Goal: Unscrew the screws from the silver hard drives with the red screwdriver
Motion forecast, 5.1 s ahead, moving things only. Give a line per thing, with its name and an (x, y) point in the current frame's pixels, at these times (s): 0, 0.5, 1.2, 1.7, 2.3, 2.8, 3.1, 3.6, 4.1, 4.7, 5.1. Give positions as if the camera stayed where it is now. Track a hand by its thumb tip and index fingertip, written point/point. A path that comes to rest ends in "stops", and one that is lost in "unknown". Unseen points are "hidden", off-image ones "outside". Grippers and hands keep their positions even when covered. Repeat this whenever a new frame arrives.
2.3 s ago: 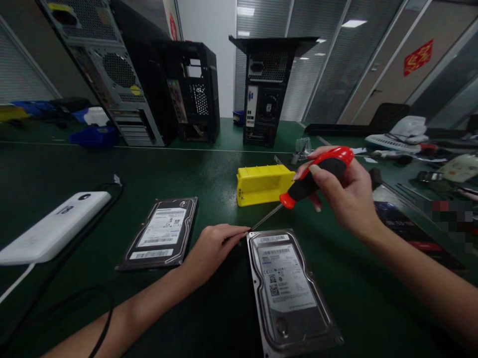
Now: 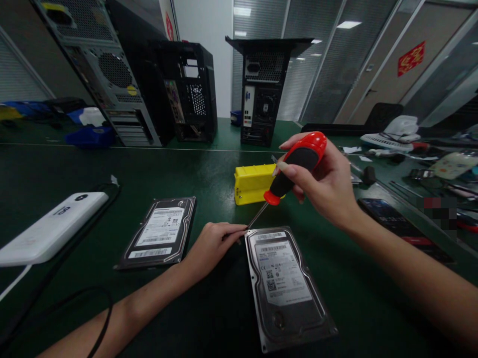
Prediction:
red and black screwdriver: (284, 181) (266, 175) (264, 177) (264, 176) (266, 175) (272, 171) (269, 175) (269, 175) (270, 173) (269, 175) (278, 167)
left hand: (244, 232)/(251, 230) (244, 232)/(251, 229) (245, 235)/(251, 231) (244, 235)/(251, 230) (245, 233)/(249, 230) (246, 230)/(249, 230) (246, 230)/(248, 230) (245, 230)/(248, 220) (243, 231)/(247, 220) stops
right hand: (282, 171)/(285, 152) (251, 156)/(259, 127) (266, 142)/(253, 130) (271, 140)/(257, 128) (278, 136)/(265, 123) (289, 129)/(273, 118) (280, 138)/(266, 124) (276, 138)/(262, 127) (286, 133)/(269, 122) (279, 136)/(267, 127) (296, 127)/(281, 117)

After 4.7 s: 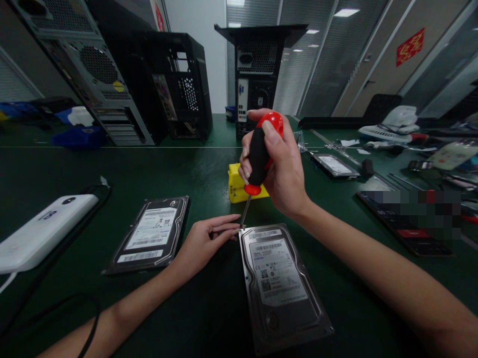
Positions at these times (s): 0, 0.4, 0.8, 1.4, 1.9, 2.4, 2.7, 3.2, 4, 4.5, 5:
red and black screwdriver: (257, 172) (266, 163) (295, 163) (361, 223) (349, 232) (349, 234) (350, 234) (349, 234) (358, 235) (322, 312) (301, 282)
yellow plastic bin: (248, 184) (248, 184) (248, 184) (248, 184) (248, 184) (265, 165) (263, 168) stops
silver hard drive: (281, 281) (281, 281) (281, 281) (281, 281) (281, 281) (281, 281) (281, 281) (281, 281) (281, 281) (276, 275) (268, 261)
left hand: (236, 230)/(240, 216) (235, 225)/(241, 215) (237, 230)/(252, 230) (248, 217)/(254, 215) (258, 221)/(258, 222) (239, 183)/(242, 185) (234, 185)/(248, 191) (234, 185)/(253, 178) (236, 182)/(247, 182) (240, 174)/(240, 178) (249, 176)/(248, 177)
right hand: (266, 128)/(252, 118) (283, 117)/(268, 106) (299, 118)/(289, 119) (356, 184)/(343, 184) (337, 200)/(327, 198) (339, 200)/(328, 199) (338, 201)/(328, 199) (337, 198)/(325, 198) (341, 195)/(326, 196) (304, 335)/(293, 289) (296, 311)/(283, 263)

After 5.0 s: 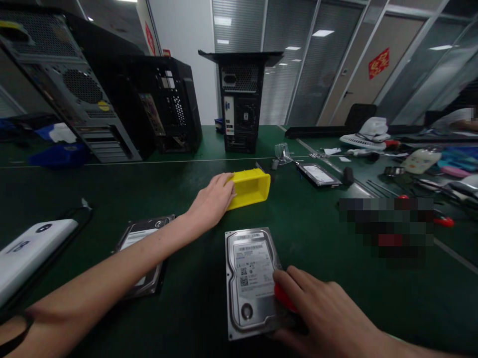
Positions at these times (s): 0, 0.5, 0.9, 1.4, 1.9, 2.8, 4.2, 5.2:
red and black screwdriver: (287, 299) (278, 263) (279, 261) (276, 267) (286, 261) (261, 149) (228, 163) (224, 167)
yellow plastic bin: (246, 188) (244, 187) (245, 186) (245, 186) (238, 183) stops
silver hard drive: (255, 278) (250, 251) (249, 249) (246, 245) (247, 244) (248, 248) stops
left hand: (234, 193)/(234, 193) (228, 191)/(228, 191) (228, 192)/(229, 190) (225, 192)/(227, 190) (235, 221)/(238, 223) (223, 211)/(226, 215) (221, 218)/(225, 215) (218, 218)/(223, 214)
right hand: (283, 332)/(269, 281) (274, 289)/(262, 247) (272, 285)/(262, 244) (269, 283)/(260, 247) (281, 285)/(263, 240) (244, 113)/(243, 109) (212, 140)/(222, 132) (210, 143)/(219, 137)

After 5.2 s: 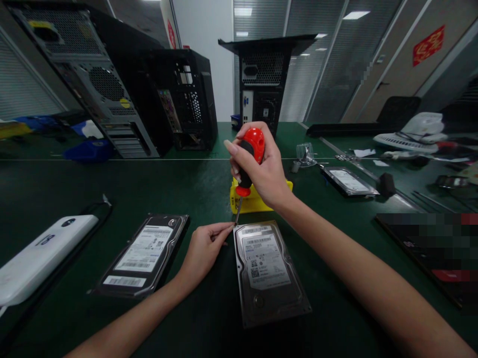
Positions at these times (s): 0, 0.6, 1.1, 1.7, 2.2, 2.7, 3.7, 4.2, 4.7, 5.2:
red and black screwdriver: (246, 177) (245, 178) (245, 178) (239, 178) stops
right hand: (231, 148)/(241, 140) (229, 149)/(239, 140) (229, 150)/(239, 139) (230, 150)/(226, 136) (225, 152)/(225, 136) (228, 151)/(228, 135) (222, 156)/(223, 135) (228, 149)/(219, 133) (224, 153)/(231, 136) (220, 158)/(233, 142)

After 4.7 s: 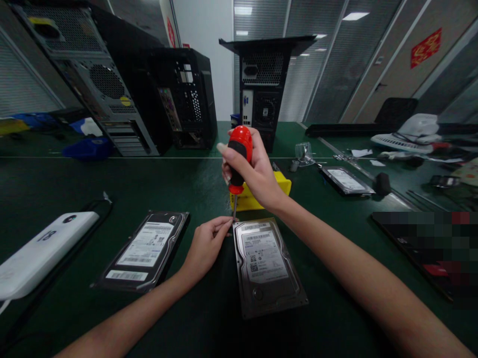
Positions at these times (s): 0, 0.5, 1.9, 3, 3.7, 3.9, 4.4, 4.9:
left hand: (233, 222)/(239, 220) (233, 222)/(239, 220) (240, 232)/(237, 212) (241, 231)/(234, 208) stops
right hand: (225, 150)/(232, 134) (221, 155)/(233, 140) (230, 152)/(234, 141) (236, 141)/(227, 121) (235, 143)/(234, 124) (245, 134)/(228, 119) (241, 137)/(231, 130) (234, 148)/(230, 136)

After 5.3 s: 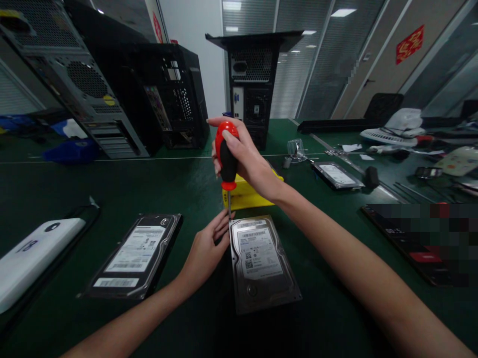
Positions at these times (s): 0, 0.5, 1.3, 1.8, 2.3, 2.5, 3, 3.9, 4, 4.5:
right hand: (227, 135)/(210, 123) (217, 150)/(220, 132) (222, 141)/(216, 126) (211, 152)/(222, 136) (212, 151)/(223, 138) (219, 139)/(215, 133) (211, 151)/(217, 135) (209, 151)/(205, 129) (215, 142)/(200, 122) (200, 156)/(209, 132)

